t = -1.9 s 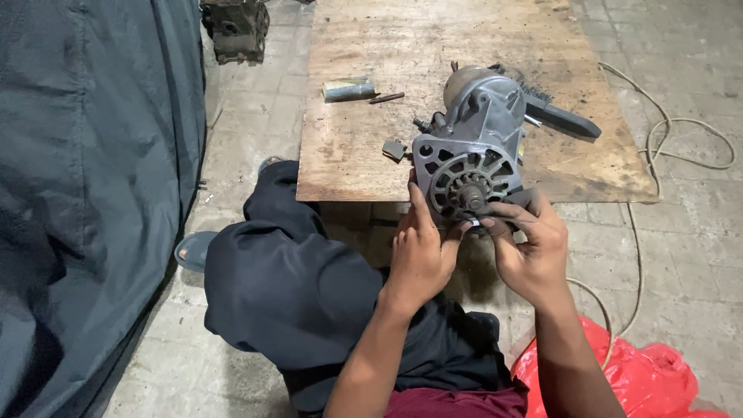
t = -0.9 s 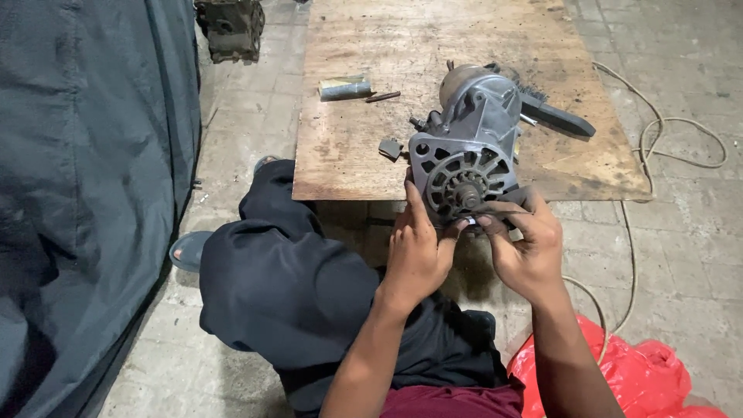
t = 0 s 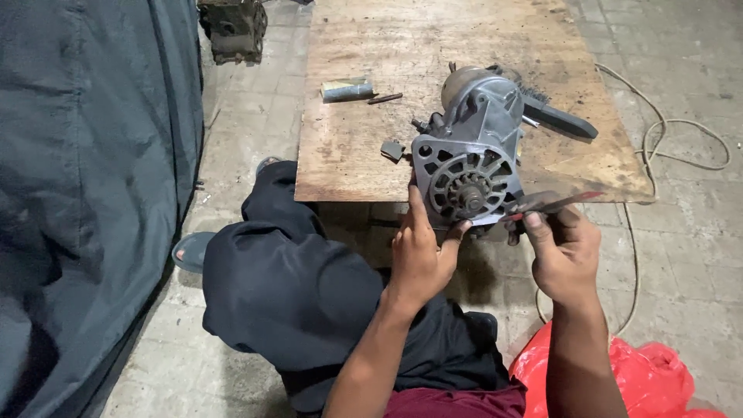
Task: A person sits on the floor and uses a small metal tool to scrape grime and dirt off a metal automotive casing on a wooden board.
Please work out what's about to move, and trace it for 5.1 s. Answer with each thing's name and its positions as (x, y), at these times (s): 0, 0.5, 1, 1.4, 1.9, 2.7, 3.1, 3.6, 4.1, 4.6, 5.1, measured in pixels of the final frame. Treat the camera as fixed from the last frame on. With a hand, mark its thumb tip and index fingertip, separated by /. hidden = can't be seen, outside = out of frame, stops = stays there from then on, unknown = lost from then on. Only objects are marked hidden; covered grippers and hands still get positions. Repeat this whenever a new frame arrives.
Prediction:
flat metal scraper blade: (543, 208) (530, 228) (524, 218) (555, 220) (531, 211) (521, 209) (514, 205) (536, 192) (546, 176) (541, 173) (535, 169)
right hand: (530, 213)/(520, 214) (514, 248)/(511, 246) (510, 238)/(512, 250) (532, 218)/(534, 222) (517, 208)/(528, 215) (509, 203)/(515, 207) (512, 204)/(517, 211) (526, 194)/(532, 200) (527, 177)/(533, 181) (519, 174)/(524, 182) (556, 168)/(556, 161)

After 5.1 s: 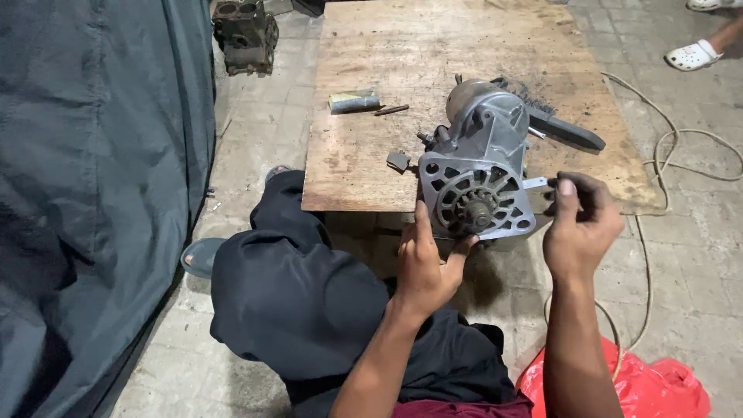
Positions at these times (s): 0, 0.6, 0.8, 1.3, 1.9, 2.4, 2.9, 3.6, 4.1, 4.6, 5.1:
starter motor with grey metal casing: (482, 163) (483, 163) (481, 163) (480, 157) (478, 131) (466, 114) (456, 115) (477, 135) (476, 134) (478, 136) (479, 140)
left hand: (472, 244)/(417, 199) (464, 245)/(422, 202) (457, 251)/(422, 202) (379, 389)/(372, 318) (362, 182)/(361, 160) (457, 164)/(422, 119) (464, 167)/(410, 117) (513, 192)/(420, 130) (504, 195)/(418, 130) stops
right hand: (559, 182)/(559, 174) (460, 221)/(494, 193) (460, 224)/(497, 194) (462, 216)/(494, 193) (462, 146)/(498, 129) (452, 134)/(490, 107) (452, 132)/(479, 91) (466, 161)/(499, 113) (475, 170)/(498, 119) (471, 166)/(489, 123) (474, 171)/(483, 129)

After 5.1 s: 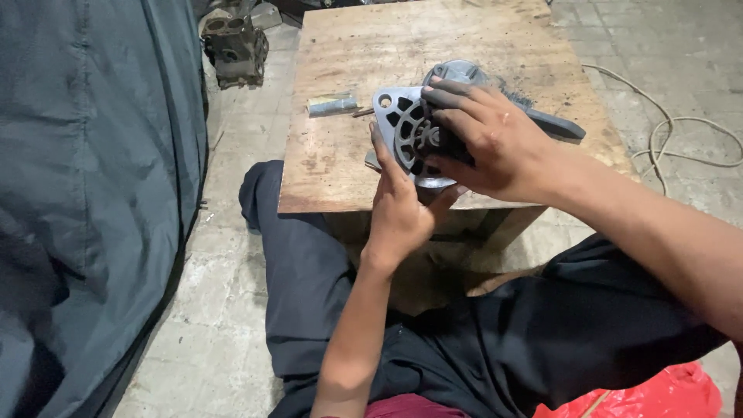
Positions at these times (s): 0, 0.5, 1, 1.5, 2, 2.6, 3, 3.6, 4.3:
left hand: (462, 185)/(373, 125) (463, 188)/(374, 125) (465, 188)/(372, 126) (458, 186)/(372, 127) (464, 188)/(375, 127) (471, 188)/(378, 125) (466, 188)/(376, 129) (472, 188)/(378, 127) (478, 184)/(382, 127)
right hand: (429, 161)/(433, 117) (429, 167)/(437, 113) (431, 168)/(442, 113) (424, 160)/(431, 112) (433, 159)/(437, 123) (442, 164)/(442, 122) (430, 165)/(446, 103) (445, 166)/(437, 114) (462, 174)/(456, 130)

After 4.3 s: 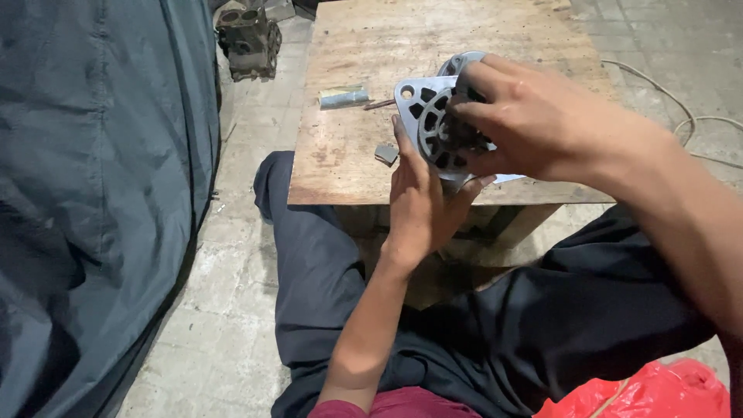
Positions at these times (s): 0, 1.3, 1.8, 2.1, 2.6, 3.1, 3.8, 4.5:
right hand: (474, 169)/(470, 124) (477, 169)/(484, 135) (477, 167)/(483, 129) (475, 166)/(489, 130) (469, 164)/(474, 122) (462, 159)/(457, 104) (439, 157)/(469, 106) (446, 152)/(475, 116)

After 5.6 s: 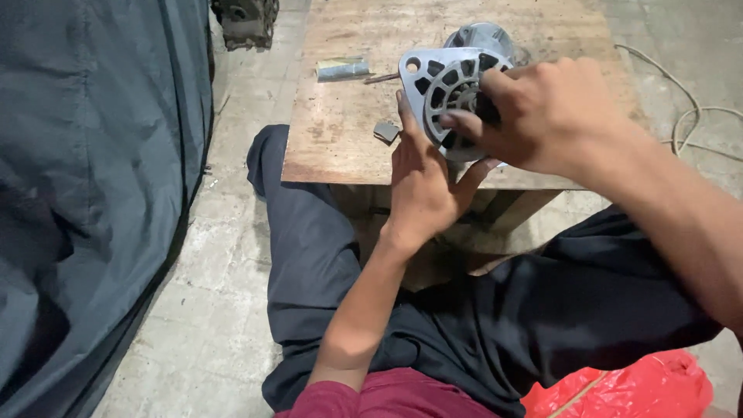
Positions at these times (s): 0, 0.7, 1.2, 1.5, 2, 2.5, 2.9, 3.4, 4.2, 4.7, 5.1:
left hand: (492, 163)/(399, 97) (497, 162)/(400, 95) (494, 162)/(399, 95) (492, 162)/(402, 94) (500, 163)/(434, 100) (493, 159)/(402, 91) (488, 167)/(405, 101) (496, 158)/(400, 94) stops
right hand: (451, 117)/(511, 111) (465, 109)/(518, 103) (451, 119)/(498, 98) (449, 106)/(510, 108) (497, 99)/(519, 95) (454, 111)/(510, 102) (451, 105)/(506, 97) (451, 99)/(502, 104) (470, 123)/(511, 120) (457, 116)/(506, 105) (443, 106)/(490, 101)

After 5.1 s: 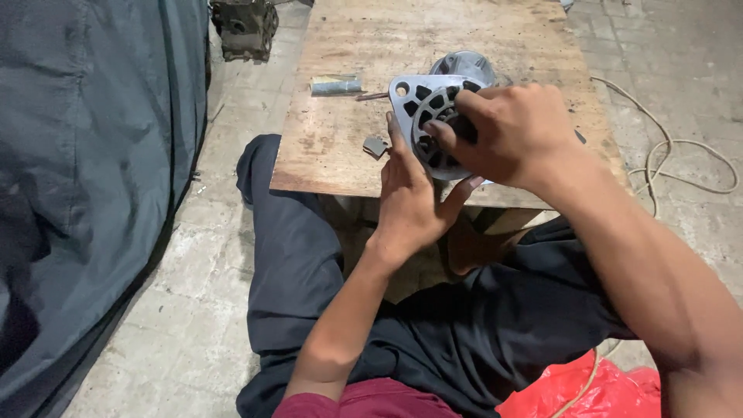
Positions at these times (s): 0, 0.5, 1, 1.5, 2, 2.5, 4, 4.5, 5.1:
right hand: (432, 126)/(475, 124) (438, 136)/(480, 124) (438, 129)/(483, 126) (448, 132)/(481, 116) (450, 130)/(482, 121) (438, 133)/(490, 127) (440, 140)/(489, 126) stops

